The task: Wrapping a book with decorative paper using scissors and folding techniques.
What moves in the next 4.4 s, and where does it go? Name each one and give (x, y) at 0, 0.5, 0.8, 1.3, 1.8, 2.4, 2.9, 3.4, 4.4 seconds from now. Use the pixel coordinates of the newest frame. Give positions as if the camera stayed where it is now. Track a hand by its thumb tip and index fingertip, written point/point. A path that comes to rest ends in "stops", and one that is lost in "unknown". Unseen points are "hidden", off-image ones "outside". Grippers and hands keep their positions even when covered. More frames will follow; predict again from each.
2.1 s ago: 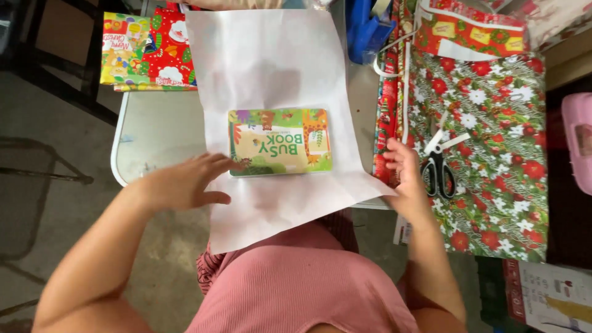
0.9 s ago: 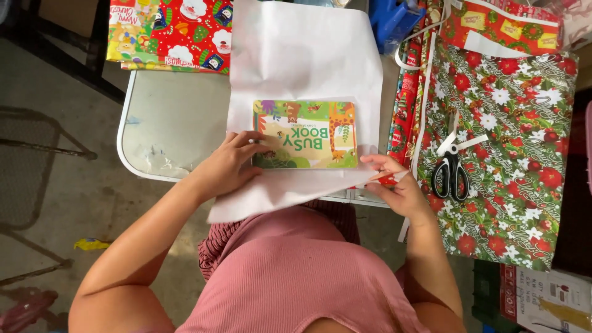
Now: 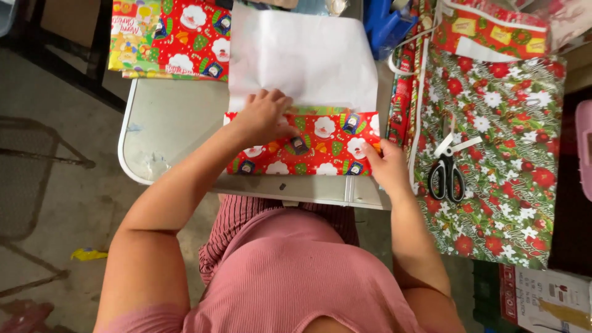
left hand: (296, 133)/(290, 99) (306, 134)/(306, 109) (306, 131)/(309, 111) (306, 129)/(310, 111) (308, 128)/(310, 112) (300, 126)/(304, 110) (302, 114)/(305, 110) (306, 140)/(309, 129) (297, 146)/(308, 130)
right hand: (364, 146)/(369, 156) (370, 150)/(383, 136) (323, 173)/(338, 148) (306, 178)/(329, 145) (300, 181)/(330, 140) (295, 181)/(327, 137) (290, 179)/(315, 133) (296, 185)/(313, 135) (408, 49)/(404, 59)

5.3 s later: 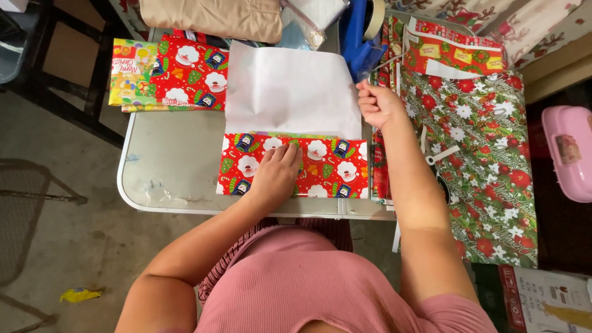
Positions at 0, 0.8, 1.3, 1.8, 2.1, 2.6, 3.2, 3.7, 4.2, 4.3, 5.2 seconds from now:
red Santa wrapping paper sheet with white back: (293, 123) (293, 124) (293, 124) (293, 123) (292, 122) (294, 122) (291, 124) (296, 164) (294, 165) (295, 166) (296, 171)
piece of clear tape: (363, 78) (295, 141) (293, 136) (297, 136) hidden hidden hidden hidden hidden hidden hidden
left hand: (290, 168)/(299, 152) (293, 143)/(282, 145) (285, 135)/(278, 138) (287, 136)/(278, 135) (289, 136)/(277, 134) (298, 201)/(297, 146) (299, 199)/(300, 161) (291, 197)/(287, 175) (258, 205)/(242, 173) (259, 206)/(244, 176) (282, 204)/(277, 202)
right hand: (362, 79)/(357, 87) (306, 143)/(306, 148) (295, 134)/(311, 141) (304, 137)/(323, 133) (308, 148)/(304, 135) (312, 128)/(311, 119) (313, 73)/(320, 75) (307, 200)/(310, 202) (305, 199)/(306, 201) (306, 197)/(307, 198) (304, 208)/(307, 207)

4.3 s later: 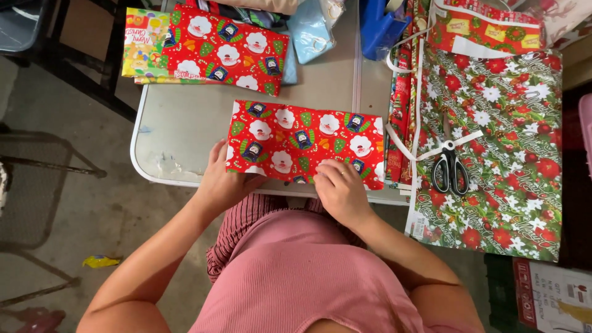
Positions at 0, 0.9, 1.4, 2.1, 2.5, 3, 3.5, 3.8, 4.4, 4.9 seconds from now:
red Santa wrapping paper sheet with white back: (306, 145) (307, 150) (296, 160) (301, 141) (302, 135) (318, 134) (326, 153) (325, 154) (322, 156) (316, 160)
left hand: (268, 185)/(254, 154) (291, 183)/(286, 181) (266, 193)/(262, 193) (292, 211)/(310, 160) (300, 193)/(310, 160) (329, 124)/(323, 121) (333, 131)/(334, 131) (310, 122)/(311, 103) (275, 118)/(269, 113) (306, 118)/(301, 116)
right hand: (316, 177)/(317, 178) (314, 188)/(316, 187) (317, 198)/(317, 192) (341, 98)/(345, 97) (355, 77)/(361, 79) (357, 108)/(359, 105) (353, 114)/(354, 113) (352, 116)/(352, 114) (308, 190)/(305, 158) (290, 176)/(301, 134)

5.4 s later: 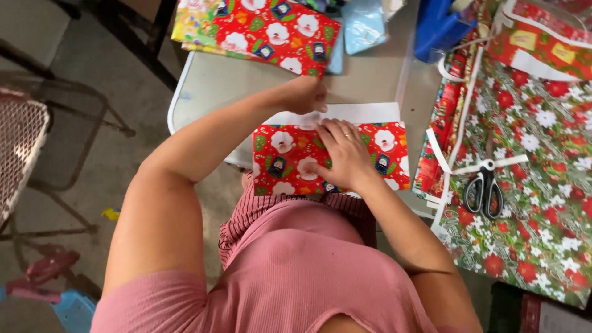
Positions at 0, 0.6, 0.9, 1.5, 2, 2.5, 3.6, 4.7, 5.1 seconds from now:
red Santa wrapping paper sheet with white back: (330, 151) (330, 151) (330, 151) (329, 163) (331, 163) (334, 160) (333, 157) (332, 166) (332, 167)
left hand: (327, 111)/(319, 106) (327, 111)/(318, 107) (326, 115)/(323, 110) (326, 143)/(321, 143) (329, 138)/(321, 137) (333, 120)/(327, 121) (331, 115)/(326, 117) (319, 166)/(324, 156) (320, 167)/(322, 149)
right hand: (303, 172)/(317, 128) (301, 174)/(316, 128) (312, 160)/(324, 128) (347, 143)/(344, 138) (350, 148)/(354, 142) (300, 173)/(316, 138) (295, 173)/(313, 134) (332, 169)/(337, 151) (333, 164)/(339, 149)

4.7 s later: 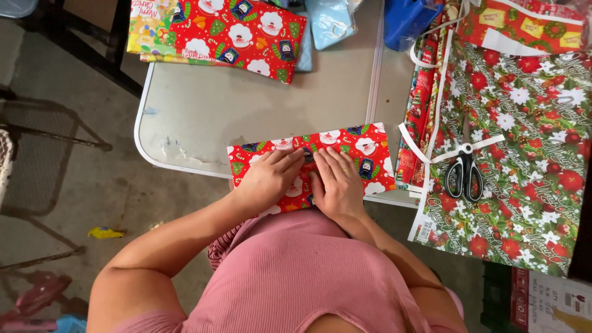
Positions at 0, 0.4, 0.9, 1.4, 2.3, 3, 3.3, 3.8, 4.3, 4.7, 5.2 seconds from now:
piece of clear tape: hidden hidden hidden (427, 66) (382, 69) (318, 149) (310, 154) (306, 154) (305, 154) (304, 151) (303, 145)
left hand: (298, 170)/(303, 159) (299, 170)/(300, 151) (300, 164)/(294, 159) (296, 164)/(298, 155) (293, 168)/(295, 158) (305, 167)/(300, 149) (301, 159)/(299, 149) (302, 171)/(295, 146) (304, 168)/(299, 151) (293, 148)/(291, 149) (272, 132)/(276, 135)
right hand: (312, 172)/(315, 154) (313, 166)/(317, 151) outside (429, 83)/(423, 94) (371, 77)/(369, 88) (336, 147)/(348, 155) (326, 158)/(341, 161) (320, 164)/(339, 163) (320, 162)/(337, 162) (320, 158)/(337, 161) (337, 142)/(354, 150)

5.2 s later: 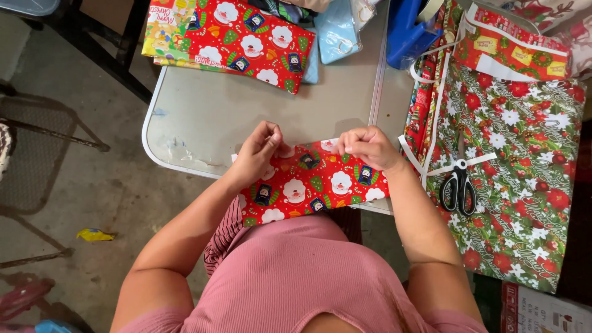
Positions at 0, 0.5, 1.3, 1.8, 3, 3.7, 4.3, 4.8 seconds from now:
piece of clear tape: (310, 151) (315, 155) (303, 161) (295, 164) (299, 166) (299, 165) (306, 164) hidden
left hand: (280, 136)/(284, 140) (283, 165)/(285, 168) (282, 161)/(272, 159) (275, 164)/(268, 160) (267, 169)/(265, 165) (267, 169)/(263, 162) (285, 164)/(288, 141) (288, 221)/(290, 164)
right hand: (343, 149)/(358, 157) (342, 145)/(354, 156) (327, 154)/(348, 158) (314, 157)/(339, 160) (328, 159)/(332, 146) (329, 157)/(332, 156) (331, 158)/(333, 150) (372, 118)/(372, 112)

